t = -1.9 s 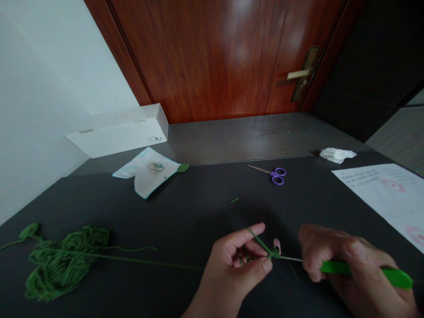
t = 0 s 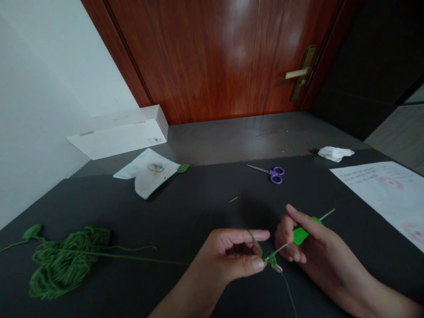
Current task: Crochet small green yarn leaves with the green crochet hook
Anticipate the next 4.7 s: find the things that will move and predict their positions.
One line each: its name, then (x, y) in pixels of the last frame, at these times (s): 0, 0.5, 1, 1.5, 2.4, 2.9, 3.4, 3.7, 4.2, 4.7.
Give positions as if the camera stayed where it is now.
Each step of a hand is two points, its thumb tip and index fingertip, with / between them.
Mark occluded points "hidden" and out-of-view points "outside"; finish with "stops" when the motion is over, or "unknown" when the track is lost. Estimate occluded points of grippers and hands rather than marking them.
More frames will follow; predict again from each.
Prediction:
green-handled crochet hook: (301, 234) (297, 234) (295, 237) (320, 287) (294, 281) (295, 292) (339, 296) (343, 300) (365, 285) (314, 241)
green crochet piece with pink stitch marker: (272, 260) (261, 245) (261, 244) (261, 244) (272, 263) (273, 269) (272, 270) (274, 275) (277, 285) (260, 248)
left hand: (270, 267)/(271, 236) (264, 256)/(268, 222) (260, 245)/(263, 220) (266, 244)/(258, 217) (278, 267)/(262, 216) (283, 282)/(267, 222) (284, 281)/(269, 234) (285, 289)/(272, 234) (285, 301)/(278, 244) (263, 261)/(262, 215)
right hand: (286, 207)/(289, 242) (284, 208)/(280, 236) (284, 211)/(280, 238) (306, 284)/(277, 277) (294, 303)/(276, 292) (282, 310)/(275, 298) outside/(315, 303) outside/(325, 313) (364, 270)/(326, 296) (302, 215)/(295, 252)

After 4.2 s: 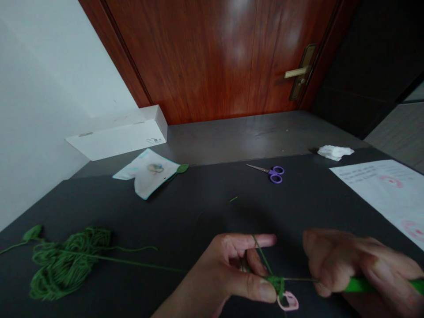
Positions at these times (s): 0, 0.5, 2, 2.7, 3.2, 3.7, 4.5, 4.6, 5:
green-handled crochet hook: (364, 284) (314, 241) (339, 291) (327, 246) (278, 265) (290, 259) (312, 249) (321, 285) (316, 266)
green crochet piece with pink stitch marker: (277, 285) (260, 248) (269, 268) (272, 281) (266, 253) (270, 269) (262, 249) (261, 247) (265, 252)
left hand: (285, 301)/(277, 243) (263, 261)/(261, 215) (277, 276)/(270, 231) (274, 287)/(280, 246) (272, 256)/(254, 214) (278, 280)/(272, 233) (266, 250)/(252, 212) (267, 249)/(249, 210) (272, 255)/(249, 210)
right hand: (364, 269)/(326, 296) (301, 215)/(294, 252) outside/(322, 297) (313, 218)/(309, 260) (274, 288)/(268, 281) unknown

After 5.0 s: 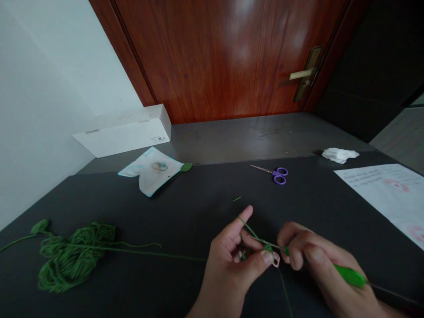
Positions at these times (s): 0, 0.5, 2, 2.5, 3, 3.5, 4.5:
green-handled crochet hook: (321, 266) (303, 236) (317, 227) (314, 227) (305, 227) (305, 227) (307, 232)
green crochet piece with pink stitch marker: (269, 251) (273, 251) (280, 254) (280, 254) (278, 252) (277, 253) (273, 253)
left hand: (276, 254)/(252, 210) (277, 252)/(259, 216) (276, 253)/(265, 225) (274, 253)/(264, 224) (273, 251)/(262, 220) (273, 251)/(260, 219) (272, 251)/(256, 215)
right hand: (305, 258)/(293, 277) (296, 211)/(290, 246) (299, 201)/(306, 241) (297, 200)/(304, 238) (291, 203)/(299, 235) (290, 202)/(297, 234) (293, 205)/(295, 240)

